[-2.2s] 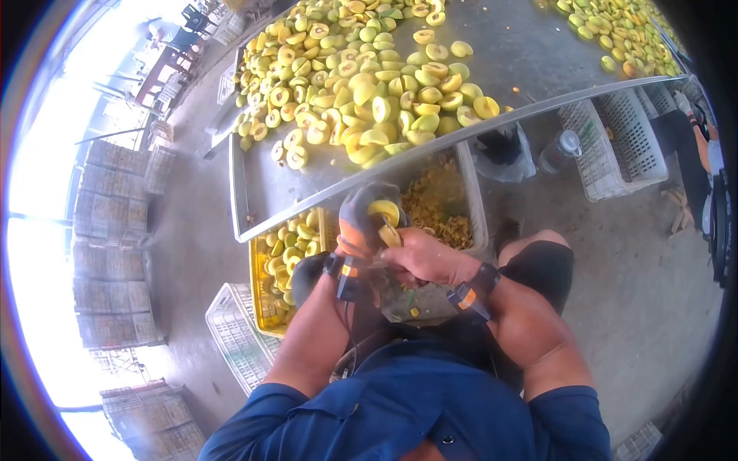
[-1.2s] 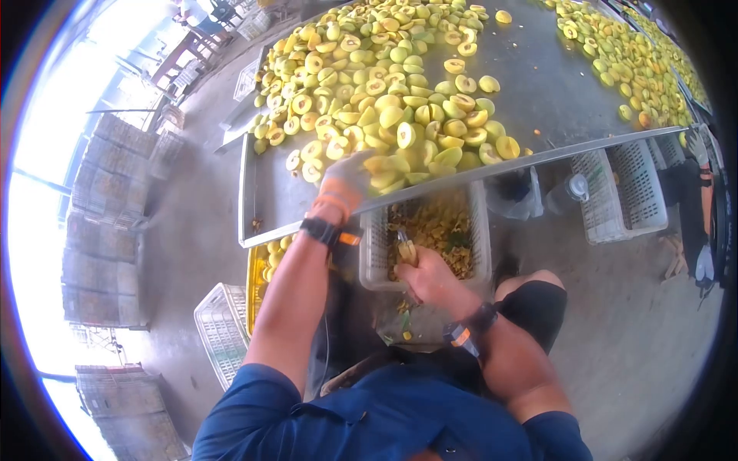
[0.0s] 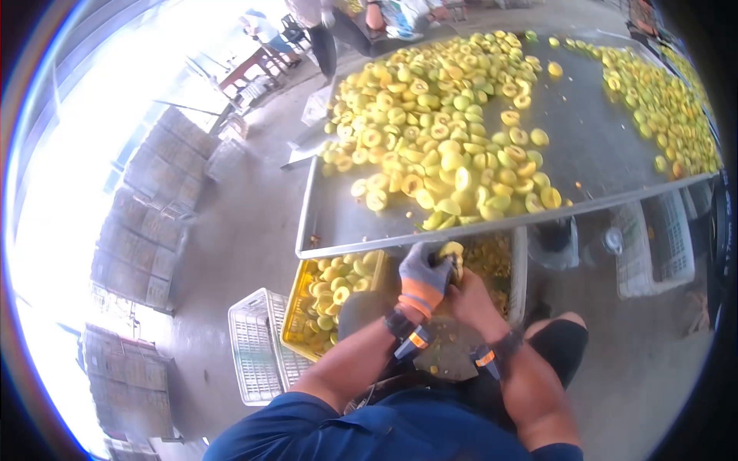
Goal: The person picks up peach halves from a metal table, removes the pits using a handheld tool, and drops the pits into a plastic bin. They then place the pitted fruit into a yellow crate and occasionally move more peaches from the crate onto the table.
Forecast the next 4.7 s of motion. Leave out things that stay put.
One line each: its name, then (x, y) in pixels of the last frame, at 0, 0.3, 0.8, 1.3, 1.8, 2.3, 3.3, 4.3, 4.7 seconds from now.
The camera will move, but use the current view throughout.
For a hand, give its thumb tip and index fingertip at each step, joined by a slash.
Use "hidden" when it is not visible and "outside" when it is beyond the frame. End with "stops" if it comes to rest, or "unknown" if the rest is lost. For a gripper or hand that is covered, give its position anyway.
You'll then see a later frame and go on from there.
wooden-handled pitting tool: (457, 272) (448, 272) (446, 289) (448, 287) (455, 282) (457, 271) (483, 261) (454, 287) (447, 296)
yellow peach half: (451, 252) (445, 258) (451, 270) (395, 255) hidden hidden hidden hidden hidden
yellow peach half: hidden hidden hidden hidden hidden hidden (459, 250) (449, 264) (433, 263)
left hand: (449, 256)/(442, 243) (441, 248)/(444, 240) (448, 264)/(452, 251) (394, 246)/(394, 238) (328, 256)/(323, 246) (450, 206)/(453, 185) (459, 257)/(454, 234) (445, 257)/(451, 241) (427, 254)/(435, 246)
right hand: (446, 285)/(447, 274) (442, 293)/(444, 285) (435, 305)/(440, 312) (442, 305)/(448, 312) (447, 297)/(450, 298) (449, 284)/(450, 280) (471, 270)/(476, 264) (443, 300)/(441, 305) (436, 313)/(438, 318)

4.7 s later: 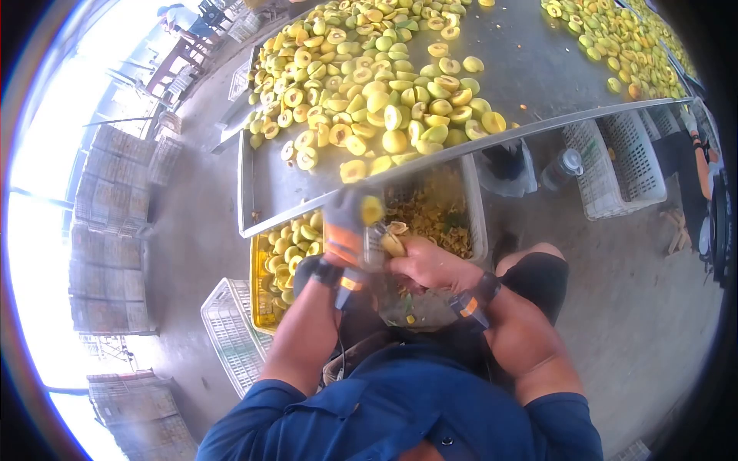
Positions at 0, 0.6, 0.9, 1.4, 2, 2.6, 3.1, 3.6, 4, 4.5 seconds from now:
wooden-handled pitting tool: (392, 243) (391, 233) (391, 224) (395, 209) (389, 238) (407, 231) (401, 245) (393, 249) (380, 251) (384, 248)
yellow peach half: (353, 171) (353, 171) (352, 165) (381, 191) (386, 215) hidden hidden hidden hidden hidden
left hand: (363, 203)/(369, 192) (328, 180)/(319, 170) (355, 170)/(351, 158) (379, 202)/(373, 187) (374, 211)/(385, 196) (282, 220)/(286, 217) (271, 289)/(267, 289) (305, 266)/(298, 262) (299, 315)/(286, 309) (292, 254)/(282, 250)
right hand: (384, 264)/(388, 270) (387, 250)/(390, 248) (388, 238)/(392, 232) (399, 229)/(403, 222) (383, 260)/(384, 266) (400, 249)/(407, 257) (398, 261)/(409, 256) (390, 260)/(399, 254) (377, 263)/(388, 255) (382, 261)/(393, 255)

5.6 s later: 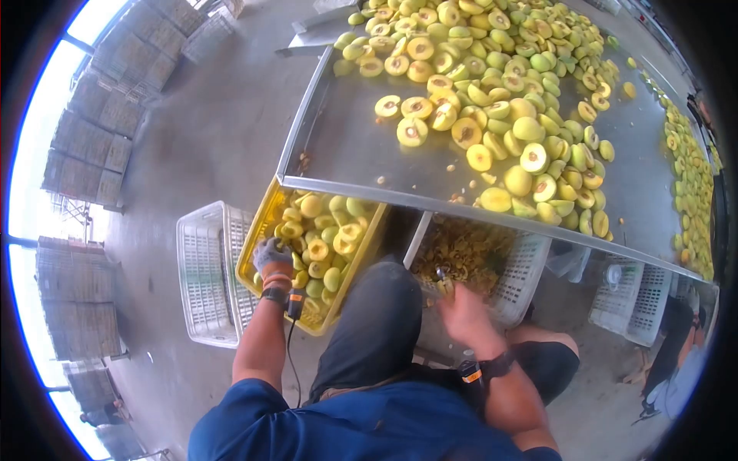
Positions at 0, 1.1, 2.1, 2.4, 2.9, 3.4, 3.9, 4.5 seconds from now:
wooden-handled pitting tool: (445, 287) (506, 270) (481, 299) (484, 307) (489, 299) (494, 291) (494, 282) (482, 287)
yellow peach half: (412, 131) (489, 229) (480, 264) (486, 269) (450, 236) hidden hidden hidden
left hand: (284, 241)/(282, 236) (494, 246)/(496, 215) (479, 240)/(480, 241) (485, 253)/(491, 242) (435, 222)/(447, 207) (309, 211)/(302, 206) (490, 175)/(486, 153) (292, 259)/(282, 247)
right hand: (439, 301)/(451, 296) (496, 288)/(505, 278) (469, 312)/(467, 310) (466, 321)/(470, 328) (468, 315)/(473, 324) (477, 305)/(478, 314) (477, 295)/(477, 294) (464, 300)/(466, 306)

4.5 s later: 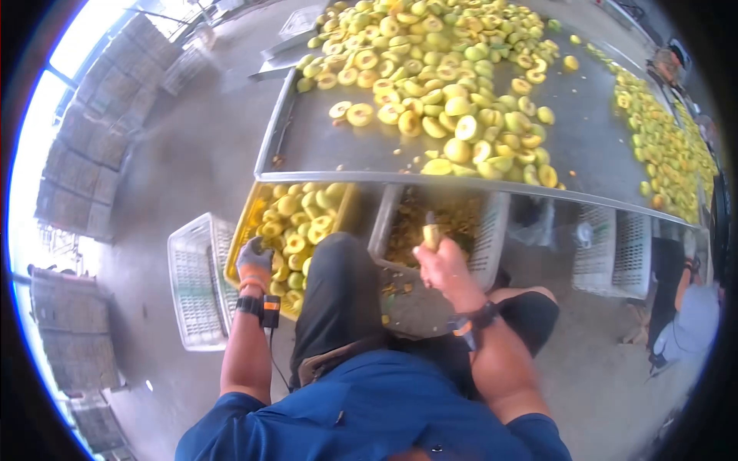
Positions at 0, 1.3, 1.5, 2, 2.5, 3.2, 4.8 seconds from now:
wooden-handled pitting tool: (431, 235) (423, 233) (423, 233) (422, 229) (440, 219) (460, 219) (428, 238)
yellow peach half: hidden hidden hidden hidden (440, 139) (453, 188) (375, 179)
left hand: (272, 245)/(263, 236) (296, 225)/(294, 219) (289, 194)/(290, 188) (388, 122)/(380, 113) (444, 140)/(431, 129) (450, 195)/(446, 178) (374, 169)/(372, 157)
right hand: (417, 248)/(422, 256) (411, 245)/(417, 249) (411, 245)/(417, 252) (412, 240)/(420, 240) (432, 230)/(436, 227) (450, 233)/(448, 222) (421, 253)/(425, 255)

